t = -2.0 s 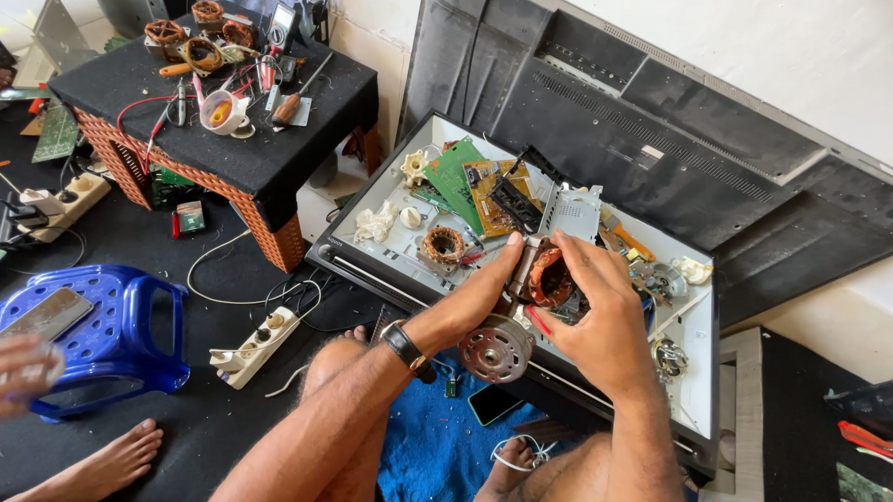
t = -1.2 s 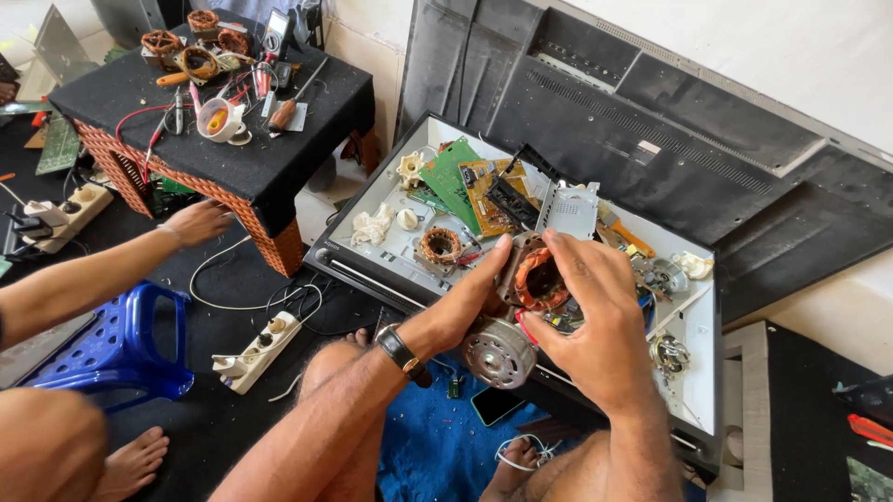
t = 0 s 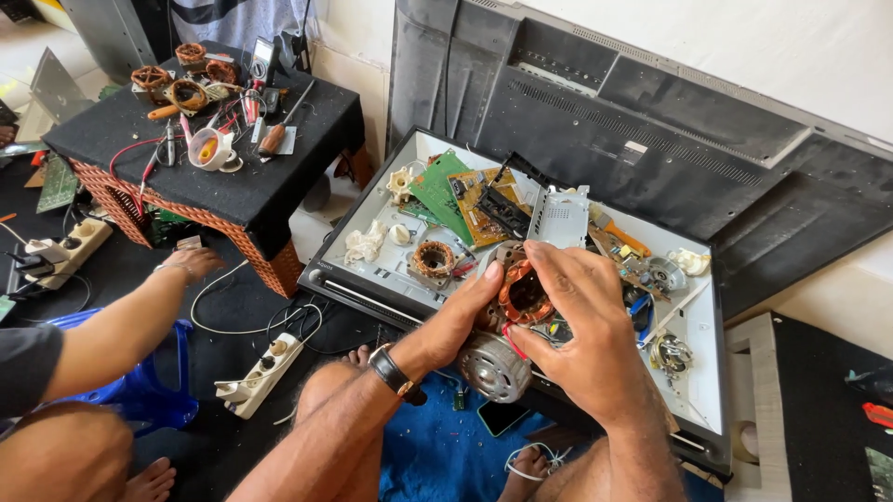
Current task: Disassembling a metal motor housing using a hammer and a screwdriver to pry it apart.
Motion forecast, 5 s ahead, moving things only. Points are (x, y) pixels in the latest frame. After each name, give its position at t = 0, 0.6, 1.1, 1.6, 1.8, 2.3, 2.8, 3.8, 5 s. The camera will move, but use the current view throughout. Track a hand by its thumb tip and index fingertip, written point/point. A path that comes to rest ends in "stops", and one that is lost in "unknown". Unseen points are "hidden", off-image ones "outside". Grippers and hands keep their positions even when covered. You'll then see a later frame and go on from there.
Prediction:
copper-wound motor stator with wires: (522, 289) (512, 267) (463, 235) (451, 229) (440, 223) (472, 241) (499, 264) (494, 279) (485, 269)
round silver vented motor end cover: (494, 367) (502, 362) (490, 321) (487, 312) (505, 315) (593, 243) (551, 260) (523, 276) (520, 282)
left hand: (492, 268)/(524, 258) (475, 243)/(529, 251) (422, 223)/(460, 208) (409, 219)/(462, 210) (403, 215)/(459, 211) (435, 217)/(494, 235) (472, 228)/(518, 253) (490, 240)/(526, 271) (530, 290)/(521, 271)
right hand: (514, 333)/(528, 245) (504, 315)/(536, 231) (481, 378)/(489, 280) (475, 355)/(488, 272) (493, 365)/(503, 271) (647, 255)/(594, 221) (543, 301)/(569, 223) (524, 320)/(526, 250) (530, 329)/(526, 272)

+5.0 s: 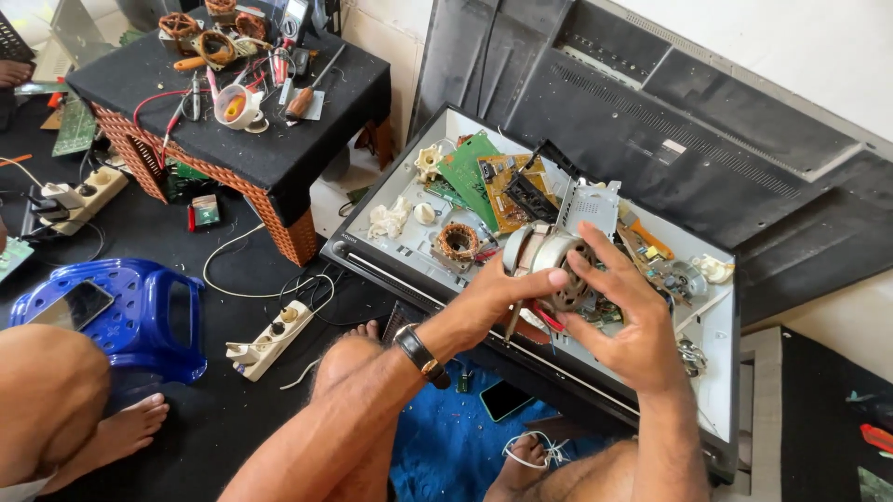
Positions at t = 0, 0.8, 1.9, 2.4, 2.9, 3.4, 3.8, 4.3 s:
copper-wound motor stator with wires: (520, 254) (540, 272) (554, 271) (537, 272) (531, 273) (528, 276) (532, 280) (535, 281)
round silver vented motor end cover: (557, 271) (580, 305) (588, 297) (568, 280) stops
left hand: (573, 280)/(554, 258) (542, 278)/(575, 286) (552, 248)/(581, 270) (536, 237)/(560, 258) (531, 228)/(554, 246) (532, 233)/(557, 251) (539, 237)/(566, 268) (540, 239)/(561, 270)
right hand: (560, 319)/(565, 260) (579, 340)/(561, 252) (588, 312)/(572, 232) (530, 322)/(589, 240) (531, 313)/(583, 238) (533, 313)/(585, 231) (538, 317)/(586, 229) (527, 314)/(582, 233)

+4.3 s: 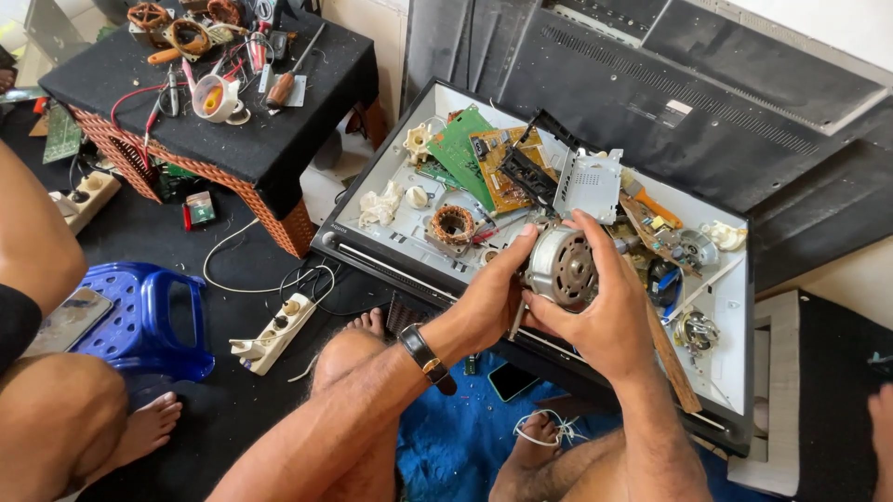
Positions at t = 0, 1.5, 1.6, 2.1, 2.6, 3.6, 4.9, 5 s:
left hand: (534, 220)/(560, 250) (523, 218)/(568, 240) (526, 220)/(570, 245) (525, 231)/(568, 255) (524, 231)/(566, 251) (525, 234)/(559, 257) (516, 234)/(567, 262) (511, 233)/(562, 257)
right hand: (525, 299)/(579, 211) (534, 304)/(585, 219) (530, 305)/(585, 219) (525, 313)/(573, 224) (519, 313)/(567, 224) (528, 313)/(566, 227) (526, 318)/(560, 229) (524, 323)/(566, 220)

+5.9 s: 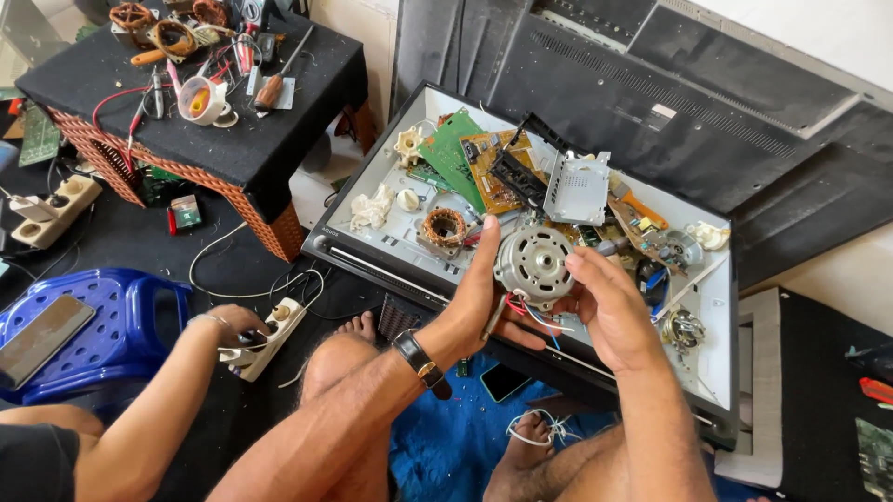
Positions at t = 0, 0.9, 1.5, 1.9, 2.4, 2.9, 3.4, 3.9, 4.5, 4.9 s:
round silver vented motor end cover: (537, 264) (520, 248) (534, 262) (539, 268) (536, 265) (538, 272) (551, 272) (539, 275) stops
left hand: (484, 212)/(544, 251) (503, 208)/(541, 262) (518, 229)/(547, 285) (530, 219)/(557, 294) (514, 236)/(539, 246) (524, 235)/(538, 270) (537, 245)/(548, 248) (525, 250)/(543, 260) (526, 243)/(543, 284) (522, 242)/(538, 278)
right hand: (580, 259)/(557, 254) (524, 303)/(546, 226) (533, 310)/(550, 233) (528, 331)/(549, 233) (511, 337)/(551, 241) (520, 319)/(557, 235) (537, 322)/(571, 237) (536, 338)/(570, 225) (540, 325)/(572, 245) (537, 327)/(567, 245)

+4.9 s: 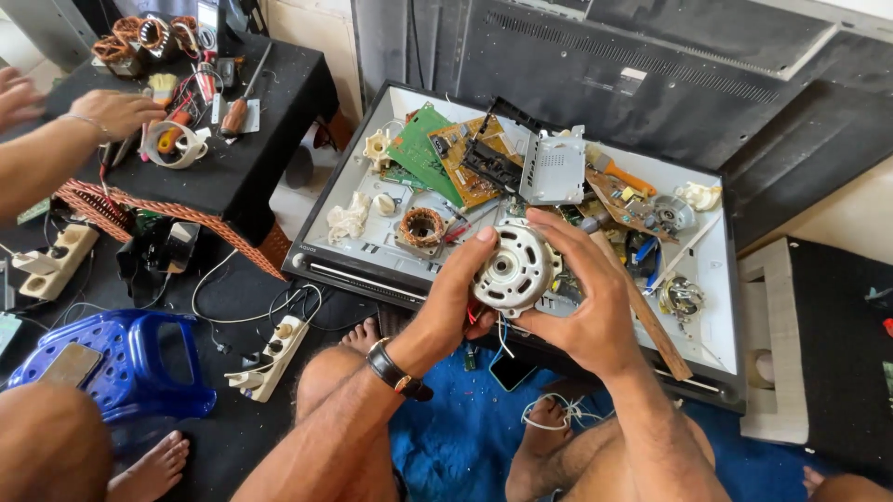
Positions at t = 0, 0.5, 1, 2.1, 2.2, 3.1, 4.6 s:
left hand: (481, 231)/(508, 265) (473, 222)/(496, 242) (474, 218)/(499, 248) (465, 231)/(499, 243) (469, 236)/(500, 247) (464, 238)/(497, 249) (480, 238)/(504, 257)
right hand: (513, 315)/(528, 228) (491, 302)/(520, 221) (490, 322)/(521, 214) (495, 323)/(524, 227) (500, 322)/(528, 228) (502, 321)/(530, 227) (495, 327)/(523, 227)

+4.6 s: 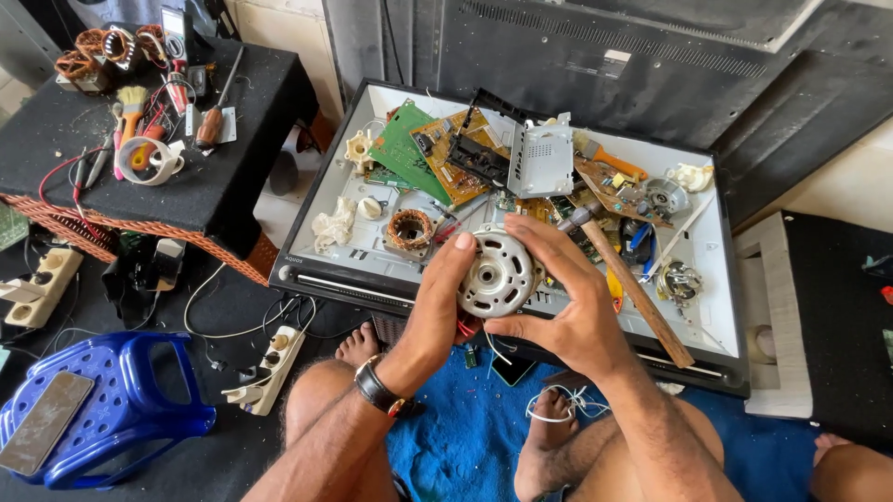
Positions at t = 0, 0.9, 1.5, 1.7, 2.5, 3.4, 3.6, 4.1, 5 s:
left hand: (462, 241)/(489, 258) (469, 244)/(495, 252) (469, 238)/(484, 242) (468, 239)/(485, 245) (474, 247)/(486, 246) (477, 254)/(483, 240) (480, 256)/(482, 240) (501, 263)/(487, 239) (473, 248)/(483, 254)
right hand: (483, 331)/(505, 227) (488, 331)/(508, 226) (496, 328)/(512, 225) (497, 327)/(509, 227) (497, 336)/(511, 237) (504, 328)/(514, 241) (504, 330)/(515, 241) (511, 327)/(518, 239) (516, 320)/(525, 231)

